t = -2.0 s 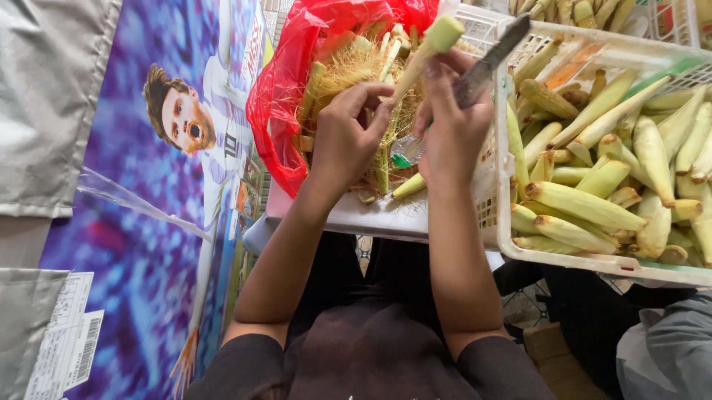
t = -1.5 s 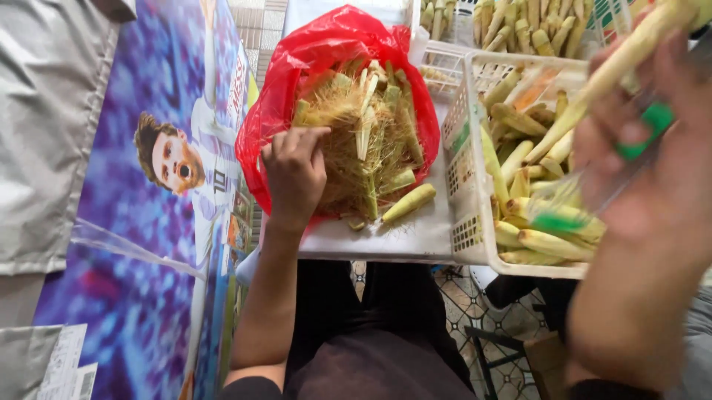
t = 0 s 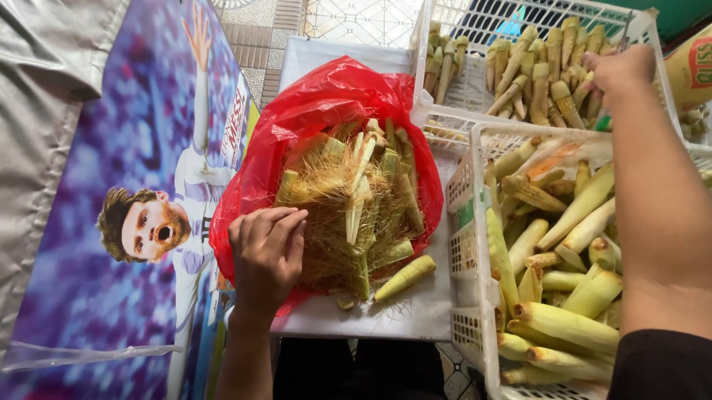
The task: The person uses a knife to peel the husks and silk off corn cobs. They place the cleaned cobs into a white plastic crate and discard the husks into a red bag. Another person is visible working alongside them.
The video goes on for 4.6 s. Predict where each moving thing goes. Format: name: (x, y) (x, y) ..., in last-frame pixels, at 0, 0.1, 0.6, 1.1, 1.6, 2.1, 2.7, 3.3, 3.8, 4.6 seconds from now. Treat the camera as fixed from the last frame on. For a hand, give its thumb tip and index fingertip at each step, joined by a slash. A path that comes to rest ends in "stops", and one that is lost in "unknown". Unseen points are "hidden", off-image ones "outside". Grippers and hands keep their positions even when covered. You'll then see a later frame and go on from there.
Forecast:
green-handled knife: (604, 118) (614, 120) (528, 121) (479, 278) (490, 300) (559, 329) (710, 334) (677, 288) outside (694, 328)
pale tapered unhusked corn cob: (647, 269) (647, 269) (647, 269) (647, 269) (647, 269) (647, 269) (647, 269) (656, 268) (662, 266) (617, 295)
left hand: (303, 223)/(304, 215) (301, 226)/(305, 213) (339, 237)/(323, 244) (343, 258)/(355, 250) (346, 273)/(365, 261) (376, 282)/(355, 254) (503, 294)/(513, 285) (563, 394)/(582, 361) (556, 380)/(572, 353) (554, 377)/(567, 352)
right hand: (584, 59)/(605, 61) (598, 60)/(599, 63) (516, 99)/(507, 94) (482, 296)/(464, 253) (497, 315)/(477, 274) (558, 343)/(541, 289) (679, 341)/(687, 329) (642, 292)/(660, 308) (685, 314)/(688, 298) (628, 328)/(646, 300)

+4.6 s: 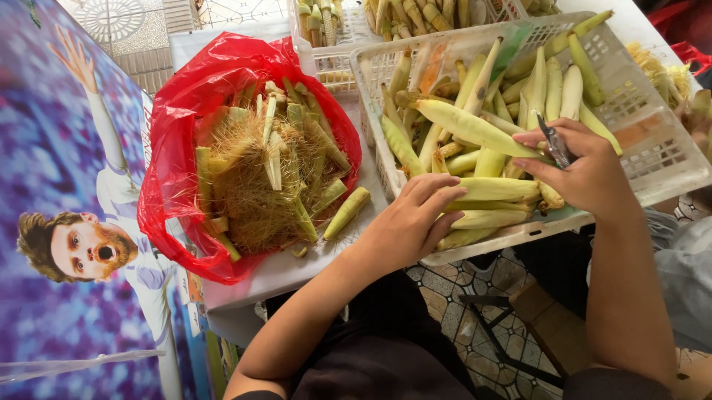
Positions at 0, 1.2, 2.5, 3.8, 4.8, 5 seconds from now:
green-handled knife: (556, 144) (579, 126) (558, 88) (462, 146) (437, 132) (447, 115)
pale tapered unhusked corn cob: (475, 127) (542, 114) (505, 134) (505, 134) hidden hidden
short green unhusked corn cob: (489, 162) (489, 162) (527, 123) (475, 111) stops
thick unhusked corn cob: (494, 190) (494, 190) (494, 190) (513, 150) (484, 150) (484, 150)
left hand: (460, 215)/(463, 192) (424, 127)/(426, 116) (418, 129)/(425, 122) (397, 133)/(410, 108) (387, 137)/(400, 129) (385, 140)/(400, 131)
right hand: (517, 167)/(520, 139) (562, 139)/(587, 135) (527, 104)/(545, 81) (437, 167)/(438, 158) (417, 150)/(412, 150) (435, 135)/(430, 128)

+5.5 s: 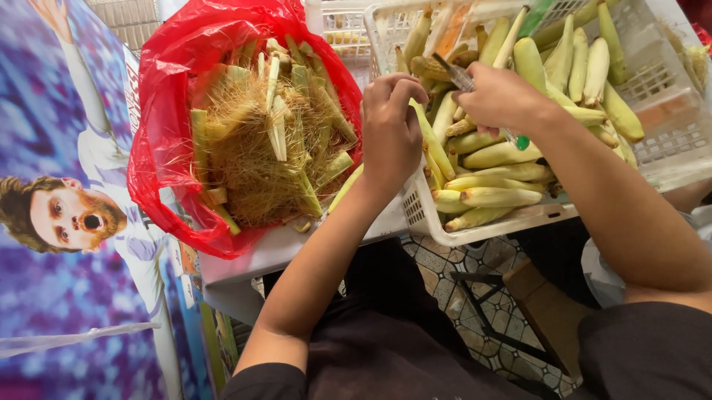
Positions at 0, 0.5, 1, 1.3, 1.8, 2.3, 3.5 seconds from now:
green-handled knife: (467, 83) (479, 79) (610, 62) (582, 69) (586, 20) (527, 44) (492, 82)
long slender unhusked corn cob: (506, 47) (506, 46) (511, 65) (522, 61) (542, 56) hidden (537, 78)
light green unhusked corn cob: (493, 42) (493, 42) (493, 42) (493, 42) (493, 42) (493, 74) (472, 100)
left hand: (402, 108)/(422, 103) (403, 107)/(424, 98) (445, 92)/(438, 53) (445, 96)/(447, 72) (443, 97)/(446, 84) (423, 91)/(426, 73) (447, 105)/(441, 81)
right hand: (458, 97)/(462, 100) (459, 96)/(465, 106) (576, 37)/(593, 49) (552, 58)/(546, 24) (525, 54)/(568, 38) (496, 52)/(498, 57) (458, 100)/(462, 102)

